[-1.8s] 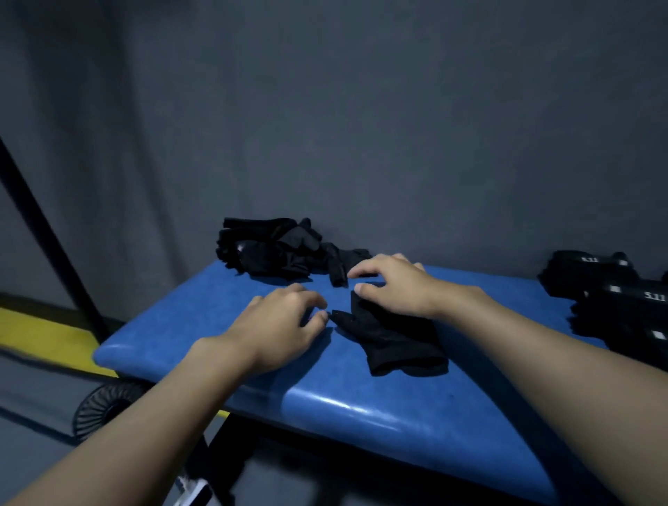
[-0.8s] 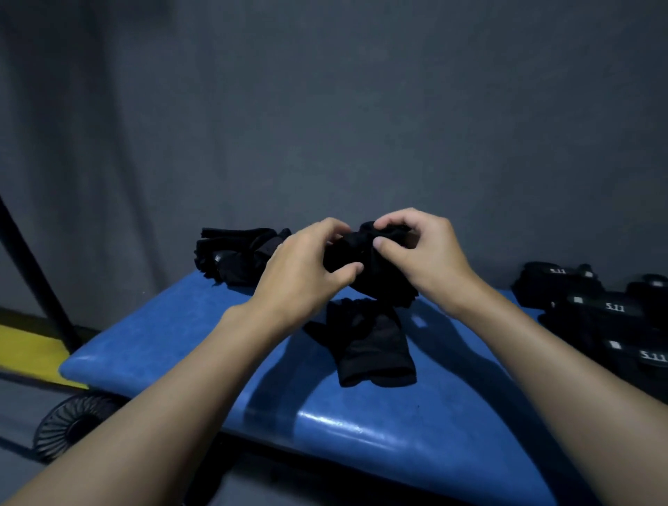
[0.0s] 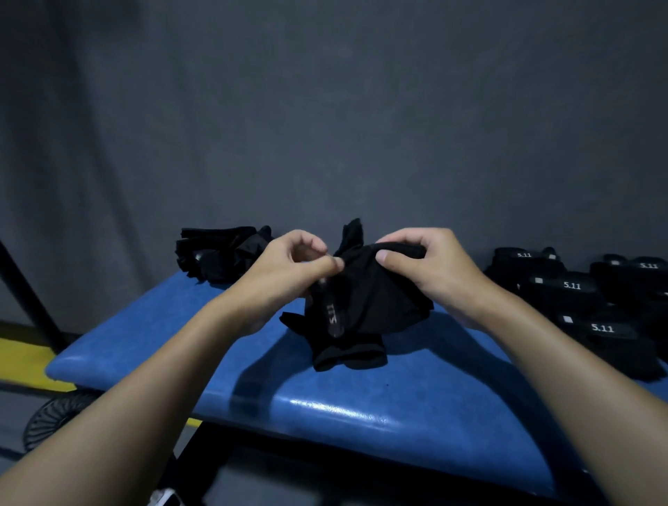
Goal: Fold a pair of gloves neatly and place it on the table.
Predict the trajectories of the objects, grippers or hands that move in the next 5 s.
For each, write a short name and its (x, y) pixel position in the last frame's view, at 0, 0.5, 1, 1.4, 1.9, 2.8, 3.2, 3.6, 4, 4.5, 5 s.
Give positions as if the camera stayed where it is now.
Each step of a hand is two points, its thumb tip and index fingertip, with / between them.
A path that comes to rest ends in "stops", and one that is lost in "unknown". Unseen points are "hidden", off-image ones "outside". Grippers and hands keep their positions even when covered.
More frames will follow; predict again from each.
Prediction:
black fingerless glove: (367, 287) (346, 280) (347, 274) (348, 289) (338, 302) (346, 312) (341, 312) (332, 311) (331, 310) (341, 315) (342, 320)
left hand: (339, 263)/(329, 254) (326, 245)/(324, 252) (326, 243)/(323, 257) (309, 263)/(297, 253) (319, 297)/(317, 270) (328, 315)/(319, 289) (305, 294)/(310, 288) (297, 305)/(294, 303) (300, 303)/(296, 301) (334, 324)/(328, 301) (328, 340)/(326, 304)
right hand: (379, 256)/(372, 252) (370, 278)/(370, 250) (367, 263)/(381, 235) (365, 280)/(373, 251) (344, 303)/(348, 291) (375, 295)/(362, 302) (364, 294)/(364, 302) (337, 348)/(331, 326) (345, 344)/(336, 325) (351, 326)/(348, 310) (373, 366)/(346, 327)

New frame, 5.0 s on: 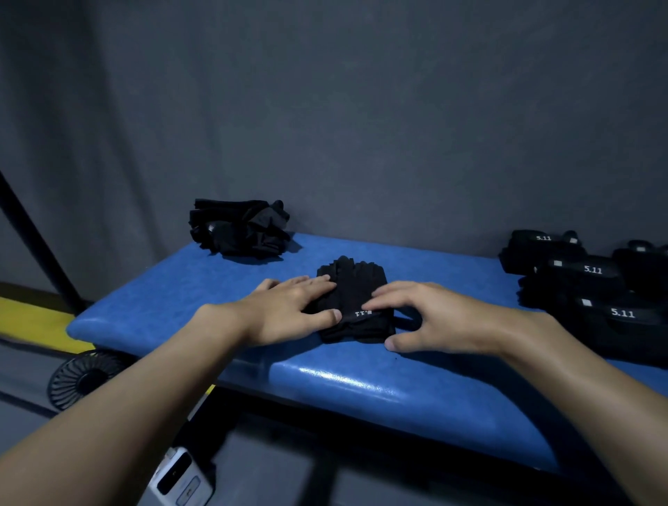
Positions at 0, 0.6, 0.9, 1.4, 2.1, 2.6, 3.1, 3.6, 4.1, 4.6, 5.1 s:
black fingerless glove: (355, 330) (353, 325) (361, 310) (359, 306) (357, 304) (449, 359) (650, 410) outside (631, 387) stops
black fingerless glove: (353, 294) (353, 292) (359, 294) (359, 293) (358, 294) (447, 347) (644, 396) outside (635, 380) stops
left hand: (338, 313)/(337, 279) (340, 346)/(352, 296) (337, 330)/(352, 278) (333, 289)/(334, 269) (338, 307)/(336, 282) (427, 373)/(422, 316) (615, 428)/(615, 354) (666, 419)/(651, 340) (482, 308)/(469, 273) (282, 252)/(282, 243) (236, 237)/(239, 224)
right hand: (382, 339)/(357, 301) (379, 318)/(368, 320) (389, 293)/(410, 315) (376, 291)/(374, 282) (362, 323)/(364, 264) (467, 388)/(455, 311) outside/(658, 337) outside (516, 340)/(509, 272) (313, 256)/(315, 238) (268, 233)/(274, 214)

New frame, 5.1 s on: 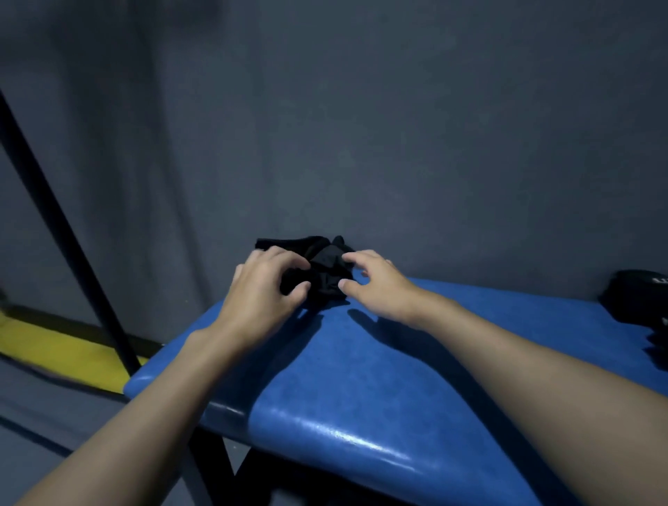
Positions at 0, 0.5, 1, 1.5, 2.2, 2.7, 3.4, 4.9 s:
black fingerless glove: (330, 266) (367, 254) (420, 307) (444, 326) (461, 378) (467, 385) (482, 381) (479, 419)
black fingerless glove: (297, 287) (320, 317) (310, 318) (310, 318) (310, 318) (310, 318) (310, 318) (331, 310)
left hand: (306, 282)/(309, 267) (329, 262)/(332, 264) (420, 250)/(427, 224) (441, 265)/(430, 277) (450, 349)/(428, 302) (452, 381)/(445, 354) (457, 396)/(443, 323) (329, 307)/(323, 311)
right hand: (339, 277)/(340, 253) (389, 226)/(372, 209) (438, 257)/(431, 239) (457, 308)/(456, 258) (483, 340)/(483, 312) (453, 387)/(455, 348) (465, 419)/(460, 387) (368, 338)/(363, 305)

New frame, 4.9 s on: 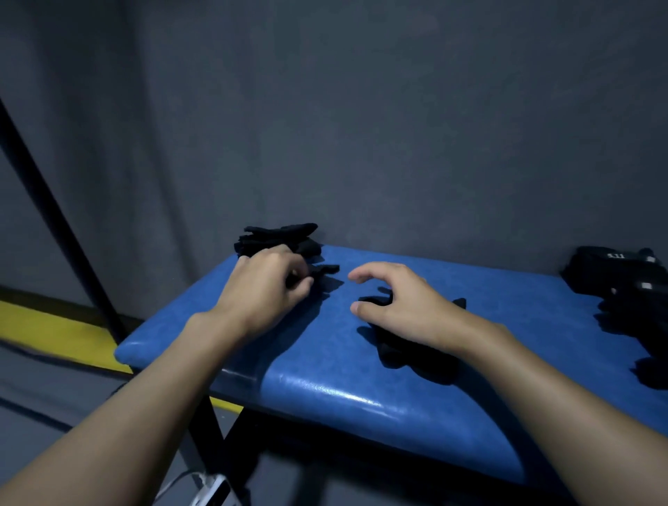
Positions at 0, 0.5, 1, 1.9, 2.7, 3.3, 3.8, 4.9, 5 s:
black fingerless glove: (311, 273) (351, 264) (425, 232) (489, 207) (463, 259) (416, 361) (459, 334) (462, 311) (459, 325)
left hand: (311, 277)/(305, 281) (320, 226)/(331, 242) (381, 247)/(374, 220) (407, 197)/(407, 198) (390, 252)/(385, 254) (358, 308)/(347, 302) (407, 293)/(404, 279) (415, 272)/(395, 249) (414, 284)/(396, 261)
right hand: (347, 303)/(343, 274) (369, 258)/(365, 254) (429, 213)/(424, 210) (480, 200)/(470, 194) (457, 242)/(461, 225) (393, 326)/(390, 306) (458, 301)/(462, 288) (462, 283)/(471, 255) (457, 290)/(456, 285)

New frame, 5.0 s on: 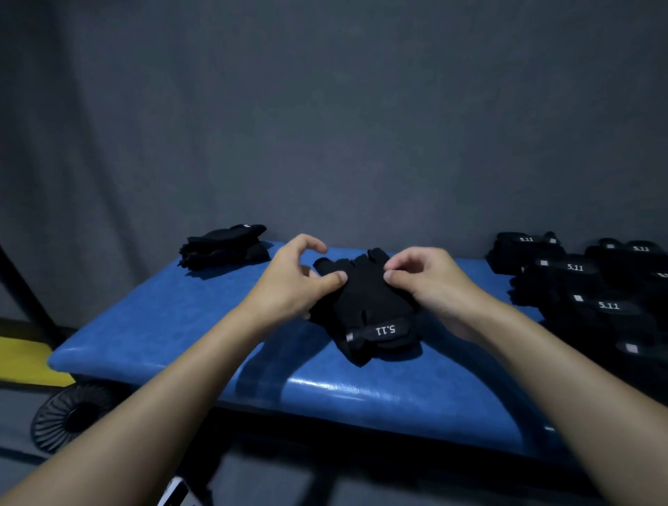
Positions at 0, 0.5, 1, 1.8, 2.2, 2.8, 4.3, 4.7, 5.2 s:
black fingerless glove: (367, 349) (363, 346) (369, 341) (366, 343) (368, 330) (360, 314) (438, 264) (448, 255) (447, 255)
black fingerless glove: (367, 303) (363, 312) (363, 306) (356, 305) (357, 305) (359, 299) (438, 257) (449, 248) (448, 247)
left hand: (345, 272)/(329, 252) (346, 294)/(333, 282) (365, 330)/(356, 309) (356, 338)/(358, 327) (351, 329)/(357, 314) (332, 276)/(333, 271) (428, 276)/(425, 245) (436, 265)/(436, 239) (429, 259)/(426, 229)
right hand: (384, 275)/(382, 271) (366, 292)/(367, 273) (377, 321)/(374, 311) (390, 341)/(371, 328) (394, 330)/(368, 317) (377, 293)/(382, 271) (435, 305)/(458, 296) (434, 304)/(459, 286) (434, 305)/(456, 294)

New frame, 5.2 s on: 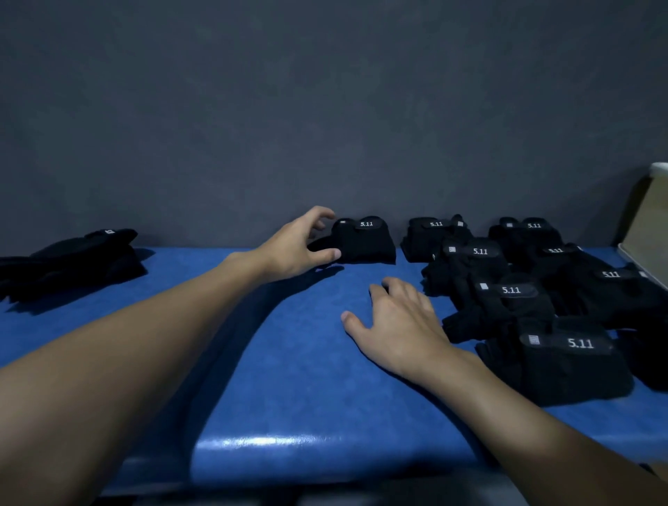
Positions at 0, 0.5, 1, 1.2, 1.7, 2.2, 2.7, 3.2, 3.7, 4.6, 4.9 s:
black fingerless glove: (75, 254) (75, 254) (75, 254) (78, 253) (77, 261) (136, 246) (208, 281) (232, 340) (226, 344) (213, 370) (213, 370)
black fingerless glove: (79, 276) (79, 276) (79, 276) (79, 276) (79, 276) (79, 276) (79, 276) (79, 276) (79, 276) (100, 288) (89, 295)
left hand: (340, 253)/(335, 219) (181, 272)/(179, 249) (44, 297)/(50, 262) (44, 293)/(49, 263) (27, 274)/(59, 242) (98, 228)/(83, 146) (168, 280)/(128, 212) (191, 301)/(194, 290) (217, 350)/(217, 312) (47, 299)/(66, 278) (45, 268)/(64, 236)
right hand: (344, 309)/(369, 291) (196, 296)/(216, 268) (99, 298)/(111, 271) (101, 297)/(107, 268) (98, 261)/(108, 205) (150, 210)/(158, 213) (221, 231)/(236, 243) (249, 315)/(259, 311) (220, 350)/(231, 309) (145, 313)/(143, 300) (133, 296)/(98, 283)

